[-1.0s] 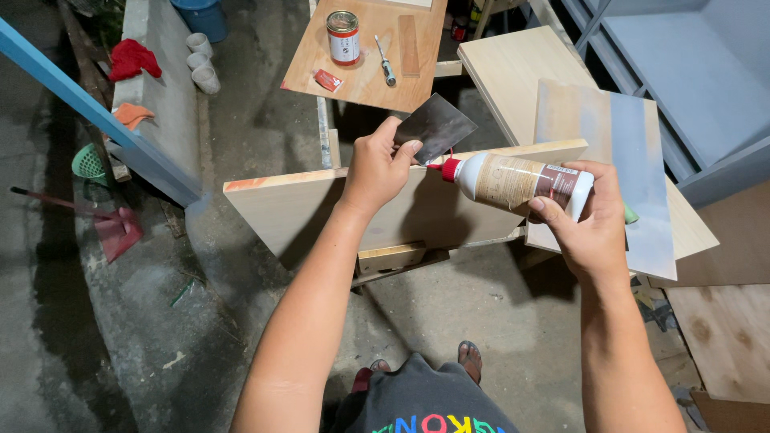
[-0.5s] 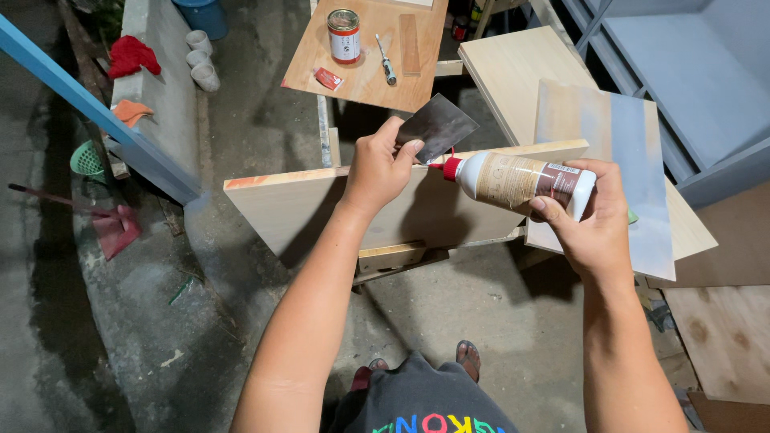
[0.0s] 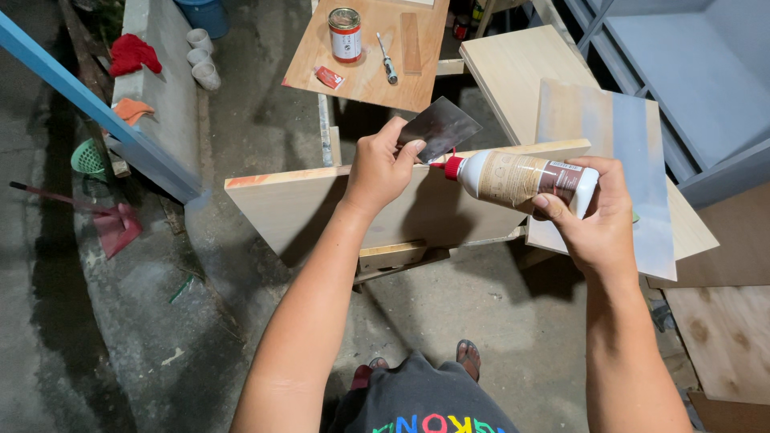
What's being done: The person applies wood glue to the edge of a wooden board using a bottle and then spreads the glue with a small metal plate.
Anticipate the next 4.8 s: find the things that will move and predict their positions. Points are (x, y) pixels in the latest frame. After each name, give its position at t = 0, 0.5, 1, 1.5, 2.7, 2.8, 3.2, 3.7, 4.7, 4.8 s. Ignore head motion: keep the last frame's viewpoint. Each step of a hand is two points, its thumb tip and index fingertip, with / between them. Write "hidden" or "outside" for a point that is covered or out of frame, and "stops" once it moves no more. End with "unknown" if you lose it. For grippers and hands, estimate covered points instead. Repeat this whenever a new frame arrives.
right hand: (539, 198)/(572, 169) (540, 200)/(573, 170) (546, 202)/(578, 170) (551, 198)/(580, 172) (549, 191)/(574, 169) (548, 192)/(571, 170) (550, 193)/(572, 171) stops

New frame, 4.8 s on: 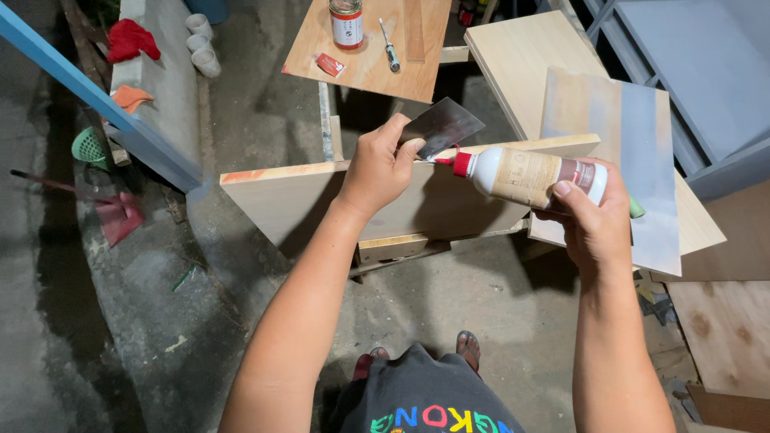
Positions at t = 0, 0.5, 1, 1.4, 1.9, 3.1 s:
white wood glue bottle with red cap: (534, 178) (556, 207) (605, 242) (614, 216) (605, 196) (592, 192)
small dark metal spreader plate: (442, 127) (436, 125) (425, 132) (405, 138) (397, 142) (441, 129)
left hand: (414, 141)/(409, 141) (416, 137)/(413, 141) (405, 142)/(404, 141) (394, 149)/(383, 148) (387, 154)/(377, 151) (422, 141)/(420, 135)
right hand: (560, 185)/(574, 166) (584, 218)/(555, 210) (593, 279)/(565, 236) (577, 222)/(605, 208) (569, 203)/(606, 190) (466, 136)/(463, 117)

